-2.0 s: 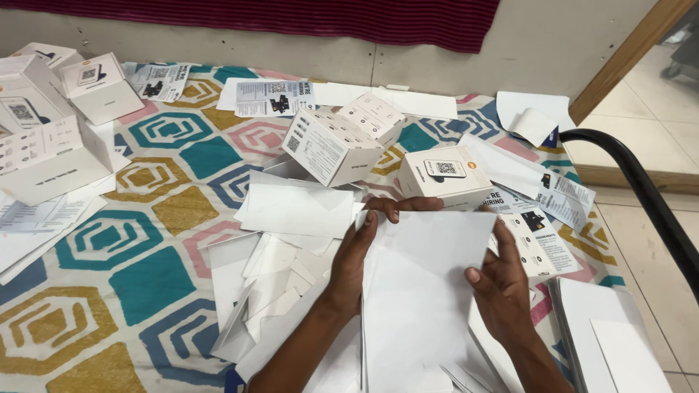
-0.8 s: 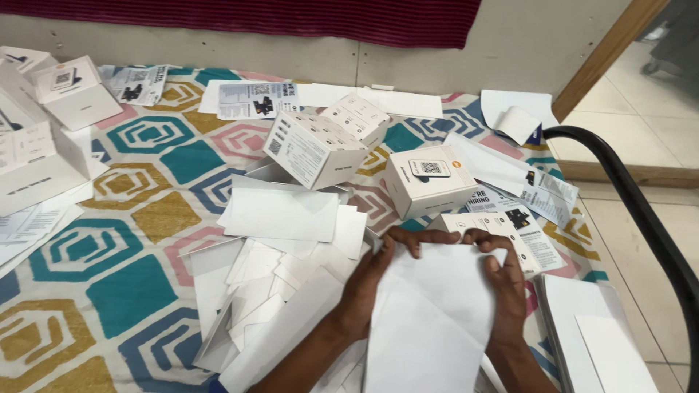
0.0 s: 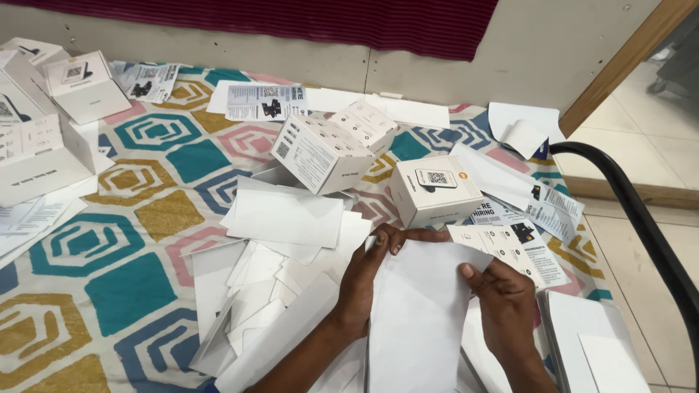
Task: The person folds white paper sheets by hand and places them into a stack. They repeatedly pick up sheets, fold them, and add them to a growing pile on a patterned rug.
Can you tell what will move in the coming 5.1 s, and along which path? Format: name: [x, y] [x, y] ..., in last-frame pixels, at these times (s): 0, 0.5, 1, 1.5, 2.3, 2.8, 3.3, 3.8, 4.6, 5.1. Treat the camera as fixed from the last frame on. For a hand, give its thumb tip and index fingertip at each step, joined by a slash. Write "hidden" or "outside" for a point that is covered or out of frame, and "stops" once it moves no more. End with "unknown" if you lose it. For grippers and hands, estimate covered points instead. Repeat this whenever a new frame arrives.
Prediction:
bunch of white paper sheets: [421, 317] [390, 289] [446, 233] [454, 227] [500, 356] [569, 349] [603, 332] [578, 318] [569, 342] [568, 341]
long white card strip: [612, 366] [612, 366] [612, 366] [612, 366] [635, 388] outside outside [649, 392] [633, 378] [629, 381]
left hand: [383, 230]/[393, 251] [337, 206]/[356, 208] [406, 238]/[406, 226] [413, 237]/[417, 227] [463, 351]/[460, 362] [523, 342]/[525, 360] [560, 325]/[563, 339] [556, 330]/[559, 342] [604, 285]/[576, 284] [595, 287]/[578, 279]
right hand: [463, 267]/[459, 260] [417, 302]/[420, 315] [463, 257]/[458, 255] [479, 256]/[479, 236] outside outside outside outside outside outside/[600, 376]

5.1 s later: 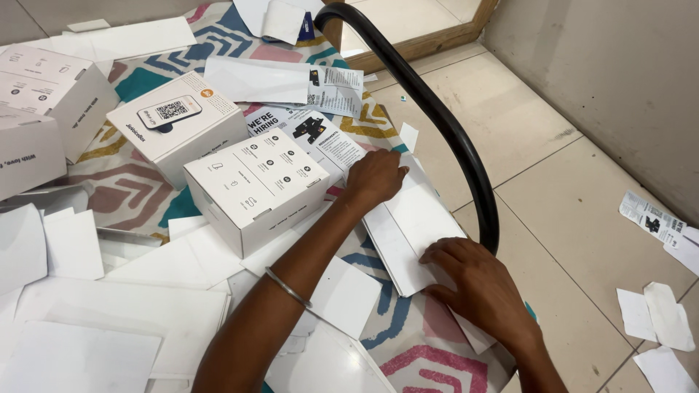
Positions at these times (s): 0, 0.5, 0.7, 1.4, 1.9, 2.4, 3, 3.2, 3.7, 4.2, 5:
long white card strip: [442, 251] [435, 263] stops
bunch of white paper sheets: [22, 249] [22, 249] [22, 249] [22, 249] [22, 249] [22, 249] [22, 249] [22, 249] [7, 248] [23, 232] [190, 343]
large white paper sheet: [79, 360] [79, 360] [79, 360] [79, 360] [79, 360] [79, 360] [166, 364] [178, 344] [199, 354] [204, 354] [229, 377]
left hand: [406, 169]/[393, 168] [386, 161]/[358, 139] [381, 191]/[342, 179] [392, 197]/[347, 176] outside outside/[309, 382] outside/[31, 386] outside/[50, 387] outside outside outside
right hand: [429, 295]/[424, 258] [440, 236]/[455, 186] [433, 204]/[448, 170] [411, 219]/[429, 173] outside outside outside outside/[141, 377] [33, 253]/[52, 215] [37, 216]/[46, 193] [215, 322]/[230, 286]

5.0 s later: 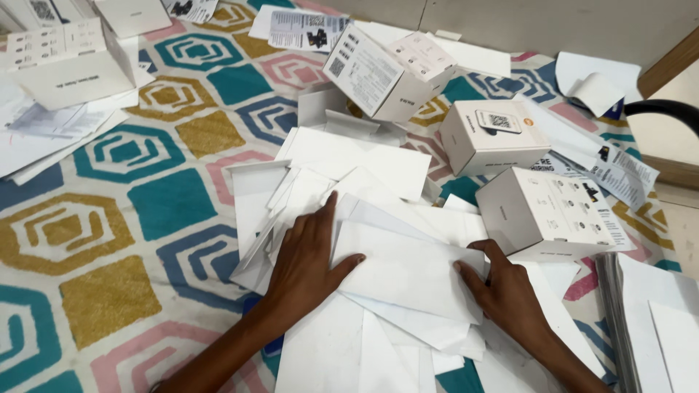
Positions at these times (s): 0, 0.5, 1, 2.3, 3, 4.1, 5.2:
bunch of white paper sheets: [406, 271] [404, 266] [440, 240] [442, 209] [449, 217] [458, 234] [426, 215]
left hand: [359, 259]/[328, 194] [369, 247]/[359, 171] [322, 355]/[309, 308] [398, 231]/[395, 211] [391, 242]/[394, 239] [400, 241]/[400, 241] [395, 225]/[397, 206]
right hand: [458, 267]/[472, 250] [435, 272]/[445, 219] [468, 246]/[469, 229] [462, 256]/[472, 232] [461, 262]/[466, 253] [490, 250]/[492, 204] [488, 236]/[470, 219]

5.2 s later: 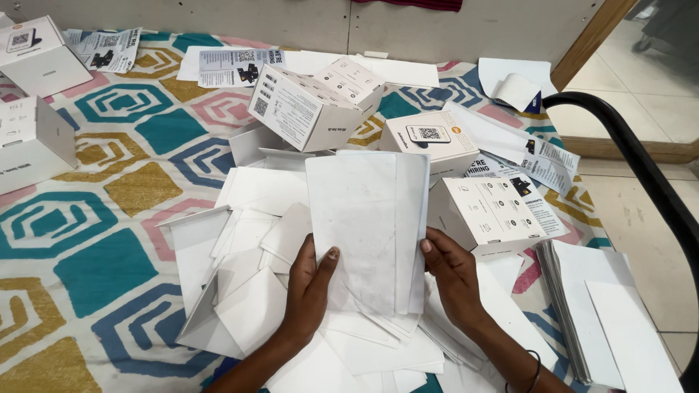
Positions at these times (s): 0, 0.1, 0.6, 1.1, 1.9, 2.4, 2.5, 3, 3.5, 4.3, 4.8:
bunch of white paper sheets: [367, 233] [365, 234] [380, 238] [388, 244] [396, 248] [393, 239] [392, 238] [396, 235] [401, 235] [500, 305] [537, 315]
left hand: [335, 250]/[338, 228] [335, 250]/[338, 230] [340, 259]/[347, 240] [347, 264]/[354, 246] [349, 270]/[358, 259] [342, 265]/[350, 256] [342, 266]/[350, 256] [341, 260]/[348, 249] [343, 254]/[347, 248] [461, 306]/[462, 300] [495, 308]/[492, 306]
right hand: [427, 245]/[411, 230] [423, 245]/[409, 229] [426, 241]/[421, 231] [415, 251]/[423, 231] [425, 248]/[428, 228] [450, 248]/[447, 213] [450, 248]/[445, 213] [406, 264]/[408, 248] [393, 266]/[397, 270] [529, 347]/[526, 335] outside/[674, 360]

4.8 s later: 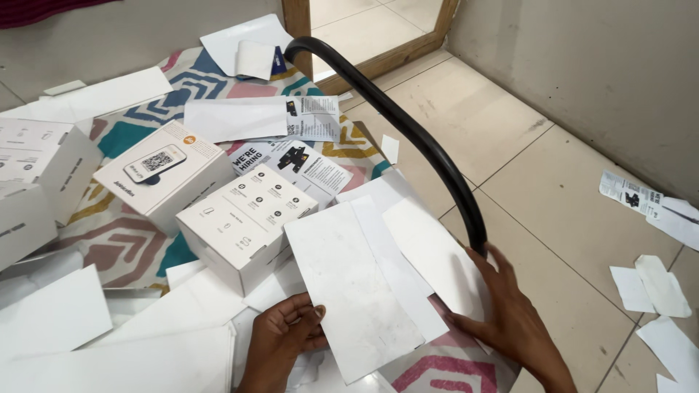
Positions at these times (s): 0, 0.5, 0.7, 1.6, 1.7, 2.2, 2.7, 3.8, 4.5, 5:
long white card strip: [439, 262] [557, 253] [512, 254] [424, 359] [419, 348] stops
bunch of white paper sheets: [363, 286] [405, 230] [405, 220] [407, 228] [404, 226] [397, 226] [399, 231] [401, 240] [404, 236] [414, 238]
left hand: [321, 309]/[325, 301] [370, 251]/[373, 248] [374, 238]/[377, 233] [376, 245]/[376, 242] [374, 246]/[375, 242] [371, 245]/[373, 242] [378, 245]/[376, 231] [390, 171]/[371, 159] [386, 178]/[374, 165] [378, 197]/[368, 178]
right hand: [449, 319]/[473, 251] [565, 320]/[582, 282] [525, 319]/[539, 280] [488, 375]/[473, 362] [481, 373]/[469, 350] [400, 208]/[421, 167] [397, 207]/[419, 171] [439, 311]/[424, 264] [422, 303]/[418, 276] outside/[446, 326]

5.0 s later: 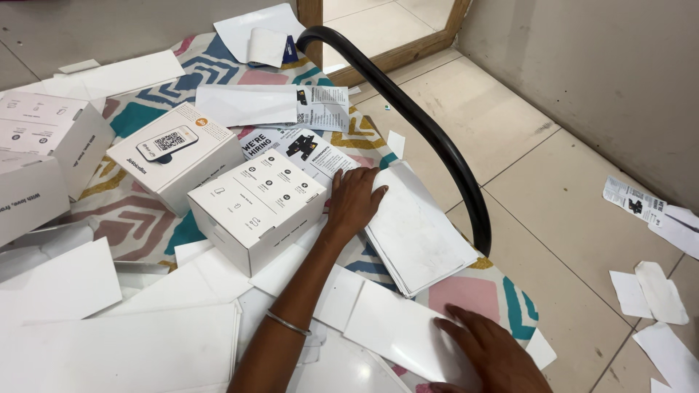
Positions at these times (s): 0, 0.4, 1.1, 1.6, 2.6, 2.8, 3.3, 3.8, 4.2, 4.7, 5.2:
long white card strip: [421, 338] [463, 271] [421, 258] stops
bunch of white paper sheets: [417, 229] [369, 227] stops
printed hiring flyer: [300, 150] [300, 150] [300, 150] [311, 151] [273, 93] [166, 109] [114, 335] outside outside outside outside
printed flyer with white back: [259, 315] [259, 315] [259, 315] [259, 315] [259, 315] [259, 315] [279, 332] [289, 300] [347, 282] [213, 374] [182, 354]
left hand: [383, 189]/[374, 170] [386, 150]/[387, 134] [316, 187]/[320, 173] [296, 147]/[281, 155] [298, 127]/[261, 93] [233, 201]/[243, 161] [34, 372]/[65, 348] outside outside/[81, 371] outside outside
right hand: [434, 385]/[444, 317] [463, 313]/[477, 263] [364, 188]/[371, 160] [307, 144]/[309, 147] [300, 108]/[293, 78] [249, 177]/[216, 165] [264, 392]/[249, 340] [302, 336]/[285, 327] outside [191, 382]/[164, 386] [132, 366]/[118, 268]

